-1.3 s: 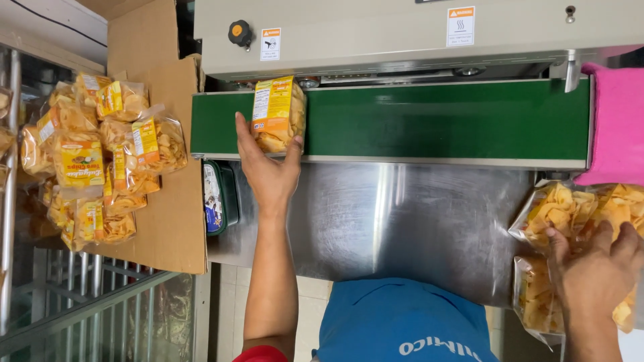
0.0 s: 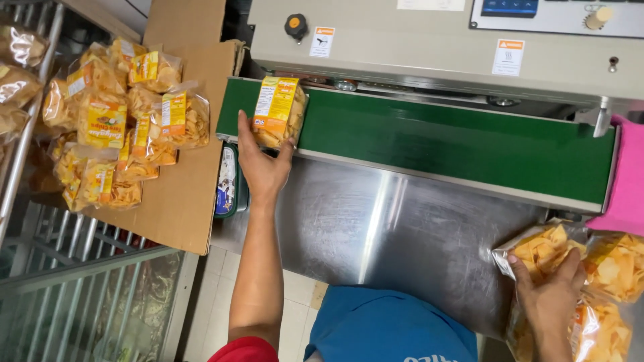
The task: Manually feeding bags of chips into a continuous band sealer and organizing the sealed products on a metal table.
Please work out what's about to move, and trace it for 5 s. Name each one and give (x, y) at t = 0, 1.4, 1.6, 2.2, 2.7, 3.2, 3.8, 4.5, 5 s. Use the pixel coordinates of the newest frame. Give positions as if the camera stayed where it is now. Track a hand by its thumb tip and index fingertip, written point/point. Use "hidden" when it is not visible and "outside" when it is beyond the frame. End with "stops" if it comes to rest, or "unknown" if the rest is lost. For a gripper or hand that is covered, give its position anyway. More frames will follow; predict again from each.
bag of taro chips: (279, 112) (142, 187) (142, 191) stops
bag of taro chips: (538, 252) hidden (528, 255) (448, 263) (472, 252) (523, 233) (549, 141) (547, 119) (544, 114)
left hand: (289, 140)/(239, 113) (161, 190)/(158, 193) (174, 193)/(161, 201) (435, 222)/(450, 206) (468, 250)/(467, 230) (516, 201)/(516, 210) (568, 139)/(529, 116) (551, 117)/(505, 105) (521, 116)/(482, 103)

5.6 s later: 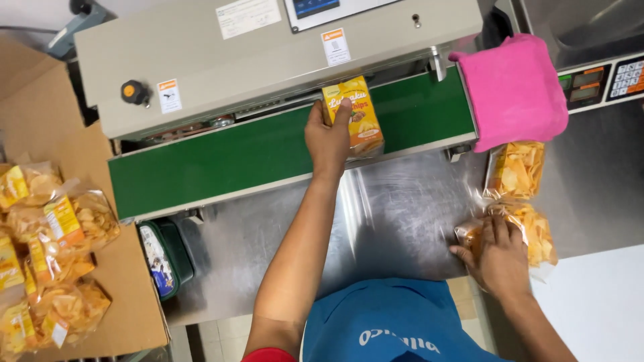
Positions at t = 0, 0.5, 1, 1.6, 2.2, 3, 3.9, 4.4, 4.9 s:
bag of taro chips: (353, 119) (319, 157) (319, 157) (319, 157) (319, 157) (319, 157) (227, 161) (208, 165) (194, 168)
bag of taro chips: (477, 239) (423, 244) (428, 191) (408, 221) (416, 220) stops
left hand: (346, 101)/(341, 107) (391, 233)/(367, 182) (396, 232)/(364, 187) (413, 221)/(412, 220) (414, 221)/(409, 218) (412, 225)/(415, 218) (271, 170)/(207, 163) (249, 171)/(183, 167) (234, 174)/(167, 173)
right hand: (452, 249)/(488, 217) (423, 254)/(445, 207) (470, 190)/(478, 167) (415, 228)/(419, 203) (420, 221)/(422, 217) (424, 230)/(425, 219) (440, 212)/(441, 213) stops

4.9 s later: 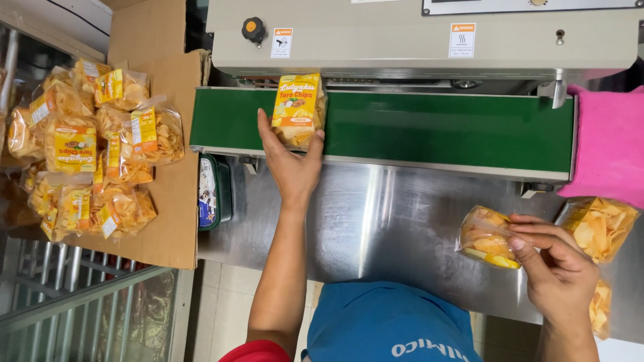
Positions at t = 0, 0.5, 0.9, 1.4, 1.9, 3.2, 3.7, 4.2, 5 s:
bag of taro chips: (299, 112) (289, 112) (279, 113) (183, 111) stops
bag of taro chips: (489, 237) (492, 236) (486, 214) (472, 146) (469, 133) (407, 118) stops
bag of taro chips: (600, 307) (600, 307) (600, 307) (600, 307) (600, 307) (572, 286) (517, 219) (504, 225) (493, 235)
left hand: (318, 133)/(259, 112) (308, 133)/(248, 114) (301, 138)/(245, 121) (479, 170)/(463, 120) (488, 138)/(460, 102) (426, 166)/(402, 132) (476, 286)/(501, 242) (491, 230)/(485, 228) (483, 232)/(489, 233)
right hand: (512, 239)/(513, 241) (517, 233)/(520, 237) (533, 189)/(532, 185) (522, 104)/(518, 114) (515, 85)/(509, 94) (548, 294)/(591, 289) (555, 215)/(508, 209) (545, 239)/(539, 214) (501, 238)/(507, 235)

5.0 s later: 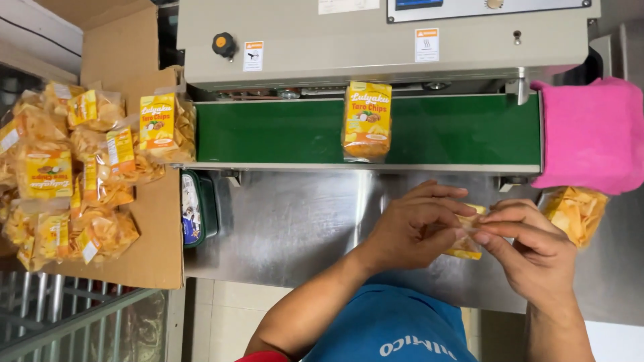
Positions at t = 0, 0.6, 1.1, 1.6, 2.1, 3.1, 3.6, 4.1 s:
bag of taro chips: (167, 128) (167, 128) (167, 128) (167, 128) (167, 128) (143, 116) (102, 83) (122, 71)
bag of taro chips: (367, 122) (355, 121) (342, 120) (327, 121) (314, 121) (262, 124) stops
bag of taro chips: (465, 232) (475, 219) (475, 223) (477, 225) (475, 224) hidden hidden hidden
left hand: (458, 230)/(463, 231) (382, 160)/(320, 122) (365, 149)/(307, 119) (351, 145)/(289, 118) (338, 143)/(278, 119) (154, 119)/(112, 117) (93, 78)/(86, 95) (152, 87)/(135, 76)
right hand: (476, 234)/(481, 231) (503, 218)/(505, 222) (503, 220)/(504, 228) stops

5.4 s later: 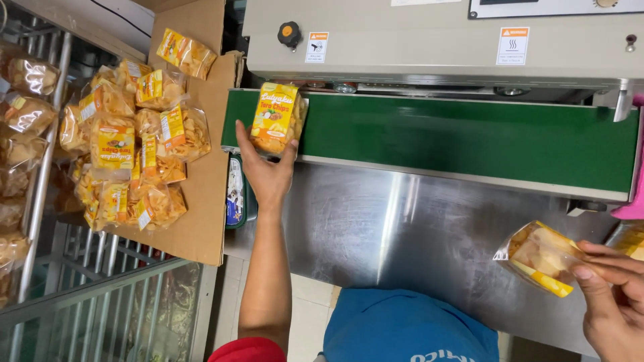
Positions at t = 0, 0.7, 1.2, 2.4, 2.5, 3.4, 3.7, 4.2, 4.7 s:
bag of taro chips: (279, 119) (274, 115) (274, 115) (228, 103) (217, 111) (212, 179) (198, 207) (185, 197) (185, 197)
bag of taro chips: (539, 257) (518, 157) (515, 140) (475, 128) stops
left hand: (294, 141)/(237, 121) (528, 170)/(507, 132) (536, 140)/(509, 111) (252, 121)/(197, 98) (231, 123)/(189, 105) (188, 199)/(197, 177) (203, 208)/(179, 208) (264, 191)/(248, 179) (386, 210)/(369, 188)
right hand: (581, 261)/(581, 266) (570, 118)/(564, 130) (565, 98)/(556, 110) (600, 223)/(584, 213) (595, 228)/(581, 218) (582, 195)/(567, 193) (577, 195)/(571, 195) (561, 258)/(556, 252) (627, 263)/outside

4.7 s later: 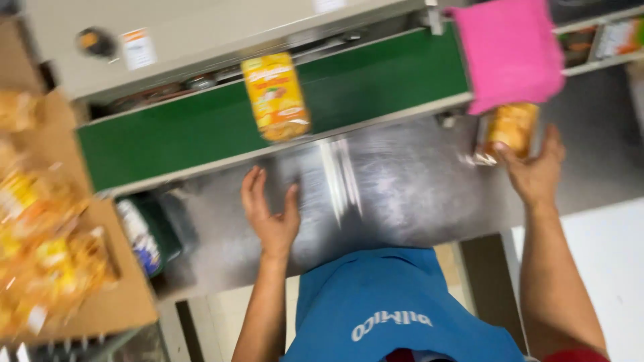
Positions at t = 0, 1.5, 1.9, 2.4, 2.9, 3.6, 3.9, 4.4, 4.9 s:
bag of taro chips: (275, 97) (275, 97) (275, 97) (275, 97) (194, 124) (167, 130) (159, 135) (150, 142) (133, 153)
bag of taro chips: (509, 131) (390, 191) (397, 198) (387, 200) (405, 187) stops
left hand: (290, 187)/(264, 173) (335, 198)/(340, 192) (367, 217)/(363, 206) (344, 215)/(341, 207) (223, 144)/(150, 143) (189, 146)/(111, 144) (181, 152)/(104, 152) (172, 161)/(99, 166) (149, 174)/(85, 185)
right hand: (498, 147)/(544, 129) (415, 221)/(395, 173) (371, 208)/(372, 201) (381, 206)/(382, 207) (411, 190)/(412, 192) stops

